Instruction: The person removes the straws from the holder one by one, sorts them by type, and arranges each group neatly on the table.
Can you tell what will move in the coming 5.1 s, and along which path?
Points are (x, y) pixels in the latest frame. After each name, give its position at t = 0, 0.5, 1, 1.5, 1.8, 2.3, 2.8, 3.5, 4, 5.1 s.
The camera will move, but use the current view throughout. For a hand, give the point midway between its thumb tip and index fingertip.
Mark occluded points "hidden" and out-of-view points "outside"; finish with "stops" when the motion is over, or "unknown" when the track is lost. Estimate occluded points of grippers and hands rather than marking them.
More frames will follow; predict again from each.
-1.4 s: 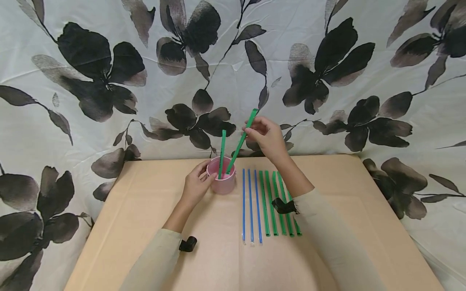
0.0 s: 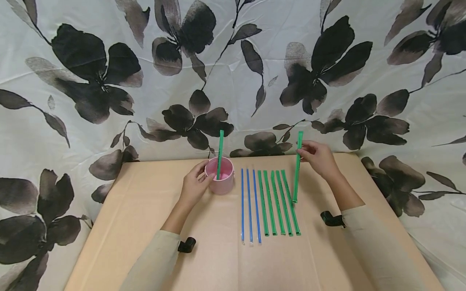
green plastic straw: (298, 167) (293, 197) (287, 215) (288, 215) (285, 212) (291, 207) (284, 210) stops
right hand: (297, 147) (297, 170) (293, 185) (292, 190) (292, 190) (293, 188) (295, 177) (263, 165) (232, 153) (213, 151)

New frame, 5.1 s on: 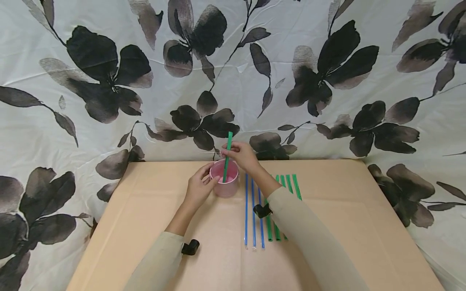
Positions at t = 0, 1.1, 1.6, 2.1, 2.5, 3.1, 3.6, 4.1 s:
green plastic straw: (228, 157) (250, 148) (276, 145) (297, 166) (308, 182) (310, 201) stops
right hand: (220, 150) (250, 135) (279, 132) (299, 151) (305, 165) (304, 184) stops

